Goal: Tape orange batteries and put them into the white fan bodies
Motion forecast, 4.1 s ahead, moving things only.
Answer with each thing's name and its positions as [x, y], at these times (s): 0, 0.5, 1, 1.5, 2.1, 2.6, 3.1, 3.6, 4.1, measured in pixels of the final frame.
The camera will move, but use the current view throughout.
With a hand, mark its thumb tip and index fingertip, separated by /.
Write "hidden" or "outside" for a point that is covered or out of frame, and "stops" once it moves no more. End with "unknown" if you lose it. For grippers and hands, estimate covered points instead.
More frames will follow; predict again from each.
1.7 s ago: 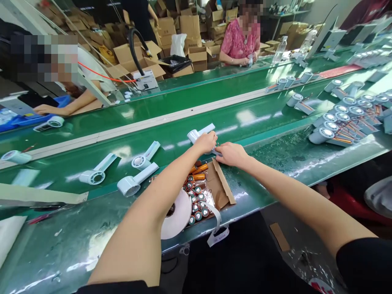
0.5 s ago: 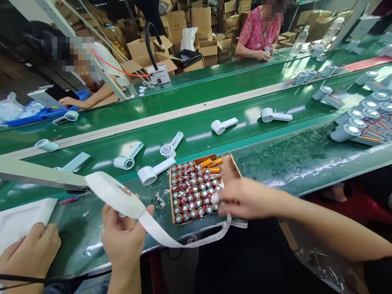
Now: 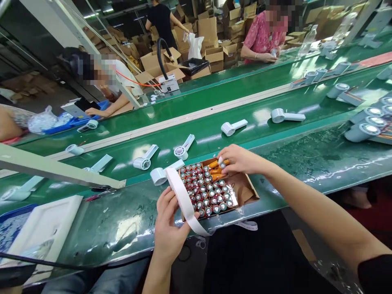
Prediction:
white tape roll: [180, 194] [209, 191] [216, 190] [224, 191] [203, 189] stops
white fan body: [233, 127] [233, 127] [233, 127] [233, 127] [254, 112] [265, 129] [265, 135] [264, 132] [260, 129]
orange battery: [224, 163] [264, 168] [261, 173] [269, 161] [304, 153] [306, 148] [272, 128] [266, 131] hidden
left hand: [194, 208]/[187, 192] [203, 205]/[212, 193] [206, 204]/[219, 193] [238, 210]/[234, 191] [246, 121]/[243, 118] [253, 131]/[257, 131] [254, 138]/[255, 137] [264, 125]/[259, 124] [241, 143]/[243, 132]
right hand: [223, 169]/[223, 165] [244, 183]/[240, 165] [248, 191]/[242, 177] [257, 167]/[259, 151] [304, 158]/[315, 145] [302, 152]/[310, 141] [267, 134]/[267, 127] [262, 136]/[261, 130] [259, 140]/[262, 139]

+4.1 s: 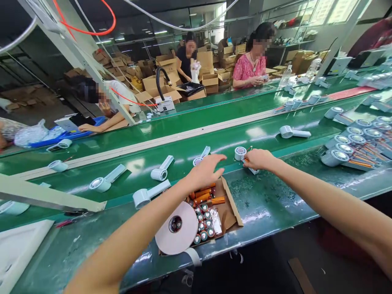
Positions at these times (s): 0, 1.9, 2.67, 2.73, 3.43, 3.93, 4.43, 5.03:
white tape roll: [176, 227] [170, 227] [171, 228] [177, 230] [202, 223] [219, 222] [192, 216] [207, 204]
white fan body: [244, 156] [236, 152] [259, 142] stops
white fan body: [202, 156] [202, 156] [202, 156] [202, 156] [202, 156] [202, 156] [202, 156] [238, 142]
orange battery: hidden [241, 159] [261, 149] stops
orange battery: hidden hidden [213, 201] [215, 202] [238, 197] [249, 200] [284, 172] [287, 180]
left hand: [225, 170]/[227, 159] [173, 247]/[174, 227] [185, 245]/[179, 232] [186, 244]/[182, 230] [200, 241]/[210, 231] [222, 243]/[224, 227] [199, 248]/[195, 226] [247, 153]/[240, 148]
right hand: [246, 166]/[248, 164] [242, 154]/[242, 149] [217, 205]/[217, 200] [219, 202]/[218, 199] [240, 212]/[237, 194] [244, 209]/[244, 192] [289, 176]/[298, 161] [289, 185]/[293, 173]

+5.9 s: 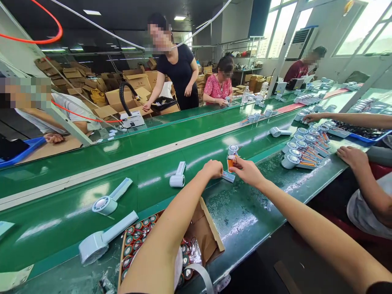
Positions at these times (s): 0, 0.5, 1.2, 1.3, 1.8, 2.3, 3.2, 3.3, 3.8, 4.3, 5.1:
white tape roll: [178, 265] [178, 265] [160, 269] [161, 274] [127, 264] [140, 264] [125, 290] [138, 280] [144, 272] [154, 268] [176, 253]
white fan body: [226, 175] [225, 173] [221, 158] [220, 159] [250, 145] stops
orange battery: [231, 164] [225, 169] [238, 160] [240, 159] [250, 152] stops
orange battery: hidden hidden hidden hidden hidden hidden hidden hidden [183, 218] [206, 171] [206, 215]
cardboard divider strip: hidden hidden hidden hidden hidden hidden [174, 227] [174, 227] [171, 228] [188, 222] [188, 222]
left hand: [225, 176]/[222, 173] [227, 165]/[223, 163] outside/[162, 270] outside/[161, 280] [132, 293]/[127, 279] outside/[133, 283] outside outside/[140, 293] outside/[147, 288] outside/[154, 283] [175, 282]/[183, 262]
right hand: [230, 170]/[227, 160] [228, 177]/[225, 170] [224, 165]/[224, 160] [219, 167]/[220, 161] outside [170, 228]/[164, 220] [186, 196]/[179, 199] [183, 211]/[179, 207] [185, 222]/[178, 223] [199, 181]/[198, 171] [206, 223]/[206, 213]

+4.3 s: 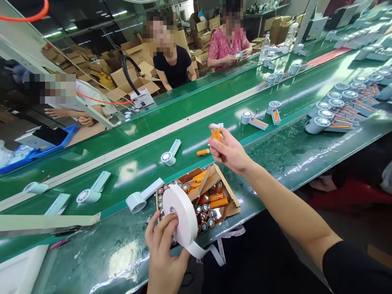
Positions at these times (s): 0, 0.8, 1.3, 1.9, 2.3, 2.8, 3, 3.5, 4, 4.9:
white tape roll: [179, 215] [195, 204] [179, 232] [173, 211] [173, 211] [173, 211] [173, 211] [173, 211] [173, 217] [174, 227]
white fan body: [220, 127] [220, 127] [220, 127] [220, 127] [234, 109] [245, 131] [245, 135] [237, 133] [245, 125] [271, 110]
orange battery: [216, 136] [218, 174] [325, 126] [290, 150] [286, 150] [251, 127] [244, 132] [239, 137] [252, 132] [272, 116]
orange battery: [203, 152] [203, 152] [203, 152] [203, 152] [203, 152] [203, 152] [203, 152] [203, 152] [203, 152] [224, 128]
left hand: [185, 235]/[180, 222] [197, 222]/[201, 209] [194, 241]/[191, 225] [233, 136]/[228, 128] [233, 131]/[231, 123] [235, 139]/[232, 138] [237, 140]/[233, 138] [243, 131]/[238, 132] [224, 129]/[224, 124] [174, 254]/[174, 231]
right hand: [209, 145]/[208, 136] [219, 180]/[218, 173] [312, 129]/[321, 122] [294, 145]/[300, 139] [289, 142]/[294, 137] [255, 125]/[254, 118] [247, 131]/[243, 125] [244, 139]/[242, 136] [248, 129]/[247, 130] [231, 126]/[234, 128]

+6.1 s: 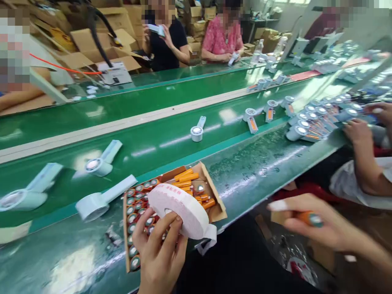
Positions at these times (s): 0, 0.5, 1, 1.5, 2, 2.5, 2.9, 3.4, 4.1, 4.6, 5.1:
white tape roll: [178, 210] [153, 215] [197, 218] [197, 215] [143, 226] [148, 213] [148, 213] [148, 213] [148, 213] [162, 224] [151, 224]
white fan body: [198, 130] [198, 130] [198, 130] [198, 130] [198, 130] [222, 111] [226, 125] [226, 143] [225, 140] [227, 131] [234, 127]
orange battery: hidden [251, 211] [262, 203] [277, 192] [306, 154] [284, 165] [287, 173] [245, 131] [238, 134] [235, 135] [243, 132]
left hand: [179, 230]/[186, 222] [175, 235]/[175, 222] [195, 240]/[211, 223] [220, 230]/[224, 213] [173, 239]/[160, 221] [226, 126]/[220, 122] [213, 134]/[218, 128] [224, 140]/[221, 136] [231, 137]/[228, 134] [179, 200]/[179, 190] [146, 252]/[141, 235]

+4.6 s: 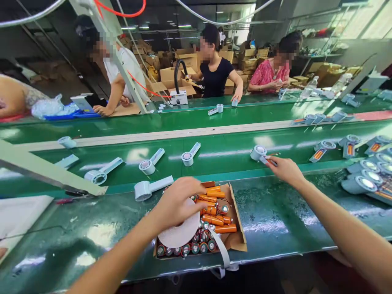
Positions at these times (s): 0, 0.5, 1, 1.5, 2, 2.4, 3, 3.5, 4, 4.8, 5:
white tape roll: [179, 226] [171, 223] [167, 212] [180, 217] [176, 213] [180, 213] [185, 216] [190, 221] [195, 219] [184, 217] [186, 220]
white fan body: [262, 155] [272, 156] stops
orange battery: [270, 162] [280, 163] stops
orange battery: hidden hidden hidden hidden hidden hidden hidden hidden hidden [229, 208] [248, 198]
left hand: [208, 205]/[209, 197] [175, 239]/[177, 222] [168, 239]/[170, 219] [188, 240]/[189, 232] [193, 234]/[195, 228] [194, 232]/[198, 225] [202, 237]/[206, 227] [214, 242]/[214, 233] [218, 244]/[215, 230] [199, 244]/[200, 228] [191, 243]/[198, 230]
right hand: [267, 162]/[266, 160] [202, 285]/[213, 279] [223, 218]/[224, 208] [206, 275]/[214, 255] [228, 237]/[228, 241] [229, 236]/[231, 241] [235, 234]/[235, 238] [244, 241]/[246, 244] [250, 262]/[256, 272] [227, 213]/[228, 207] [246, 204]/[245, 191]

